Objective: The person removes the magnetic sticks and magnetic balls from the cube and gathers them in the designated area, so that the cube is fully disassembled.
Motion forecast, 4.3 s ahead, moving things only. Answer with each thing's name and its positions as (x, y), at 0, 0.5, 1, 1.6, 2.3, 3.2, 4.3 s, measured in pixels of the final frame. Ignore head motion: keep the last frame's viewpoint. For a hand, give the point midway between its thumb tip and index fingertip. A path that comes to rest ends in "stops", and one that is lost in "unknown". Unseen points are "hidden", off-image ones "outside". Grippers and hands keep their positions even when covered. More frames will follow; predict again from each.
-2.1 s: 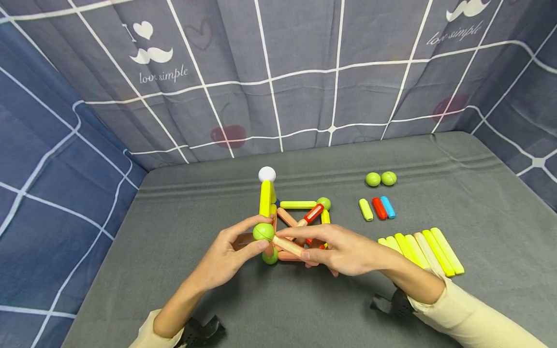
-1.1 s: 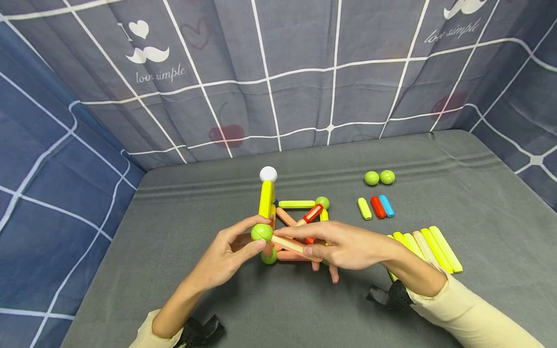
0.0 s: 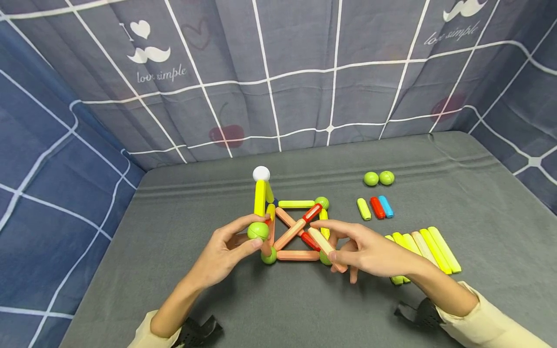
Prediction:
long peach magnetic stick: (324, 245) (372, 246) (442, 239) (455, 247) stops
right hand: (317, 243) (366, 242) (434, 232) (446, 238) (446, 230) (313, 214) (315, 218)

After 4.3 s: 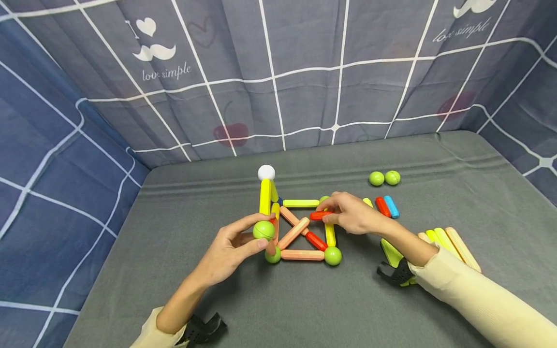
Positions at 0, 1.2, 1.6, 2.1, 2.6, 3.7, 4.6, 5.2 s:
short red magnetic stick: (320, 216) (367, 208) (398, 199) (399, 204) stops
long peach magnetic stick: (293, 233) (293, 233) (293, 233) (293, 233) (293, 233) (294, 233) (294, 236) (306, 234)
right hand: (320, 218) (363, 207) (395, 200) (395, 203) (394, 201) (298, 227) (298, 234) (312, 237)

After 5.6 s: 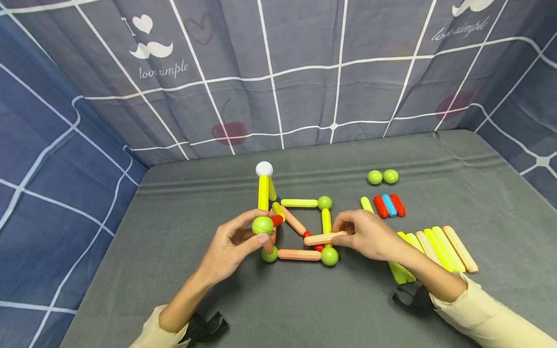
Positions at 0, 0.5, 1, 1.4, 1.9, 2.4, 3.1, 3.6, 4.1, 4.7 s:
long peach magnetic stick: (326, 238) (334, 243) (359, 242) (380, 255) (385, 263) (385, 264) stops
green magnetic ball: (262, 226) (262, 227) (261, 226) (261, 227) (260, 227) (260, 227) (261, 230) (277, 246) (269, 250) (265, 244)
short red magnetic stick: (277, 220) (277, 220) (277, 220) (277, 220) (277, 220) (277, 220) (275, 223) (285, 235) (281, 238) (278, 232)
long peach magnetic stick: (267, 246) (267, 246) (267, 246) (267, 246) (267, 246) (267, 246) (267, 249) (284, 262) (282, 260) (279, 257)
long yellow magnetic stick: (263, 192) (263, 192) (263, 192) (263, 192) (263, 192) (263, 192) (261, 196) (264, 212) (261, 214) (258, 212)
left hand: (267, 228) (267, 228) (265, 228) (264, 229) (264, 228) (264, 229) (265, 231) (274, 242) (263, 225) (258, 218)
right hand: (333, 242) (332, 244) (353, 239) (369, 249) (377, 254) (367, 254) (326, 264) (338, 242) stops

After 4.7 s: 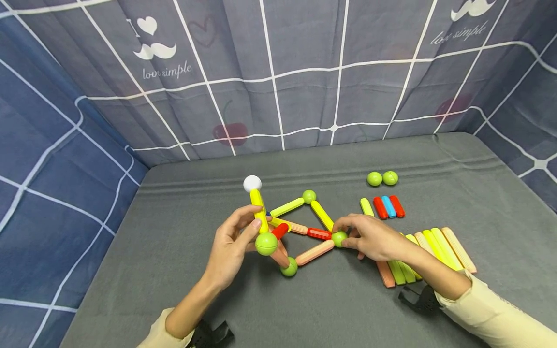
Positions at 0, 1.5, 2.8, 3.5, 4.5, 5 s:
magnetic stick-and-ball cube frame: (298, 229) (291, 229) (295, 244) (299, 248) stops
green magnetic ball: (266, 244) (294, 245) (324, 240) (333, 244) (380, 195) (409, 186)
short red magnetic stick: (279, 231) (291, 230) (312, 234) hidden (359, 197) (390, 192)
long peach magnetic stick: (280, 256) (296, 262) (322, 263) (331, 269) stops
long yellow magnetic stick: (259, 211) (270, 219) (286, 235) (293, 243) stops
left hand: (259, 217) (273, 229) (250, 229) (256, 240) stops
right hand: (337, 241) (287, 251) (316, 244) (323, 255) (373, 194) (406, 185)

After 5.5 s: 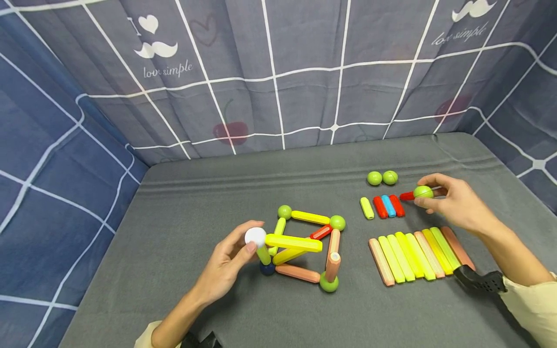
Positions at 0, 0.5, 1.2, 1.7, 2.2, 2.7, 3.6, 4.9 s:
green magnetic ball: (423, 193) (421, 206) (420, 211) (422, 193) (412, 175) (404, 177) stops
short red magnetic stick: (407, 196) (402, 202) (404, 207) stops
right hand: (417, 194) (413, 206) (409, 212) (416, 192) (409, 174) (404, 176) (349, 245) (336, 269)

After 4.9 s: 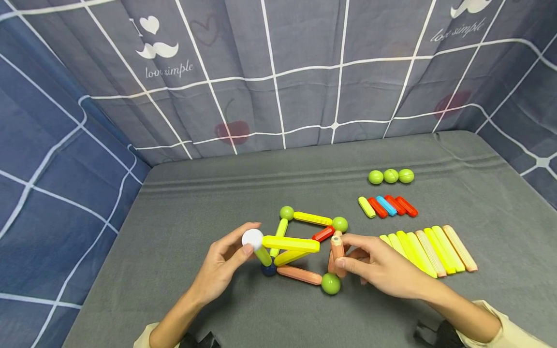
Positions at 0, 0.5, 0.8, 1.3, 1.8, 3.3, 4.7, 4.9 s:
long peach magnetic stick: (339, 256) (369, 258) (377, 262) (377, 266) (376, 266) hidden (376, 267) (376, 267)
long yellow magnetic stick: (292, 244) (292, 244) (292, 244) (292, 244) (292, 244) (311, 245) (371, 241) (402, 239)
right hand: (336, 266) (360, 248) (367, 256) (367, 257) (364, 255) (308, 251) (364, 244) (396, 239)

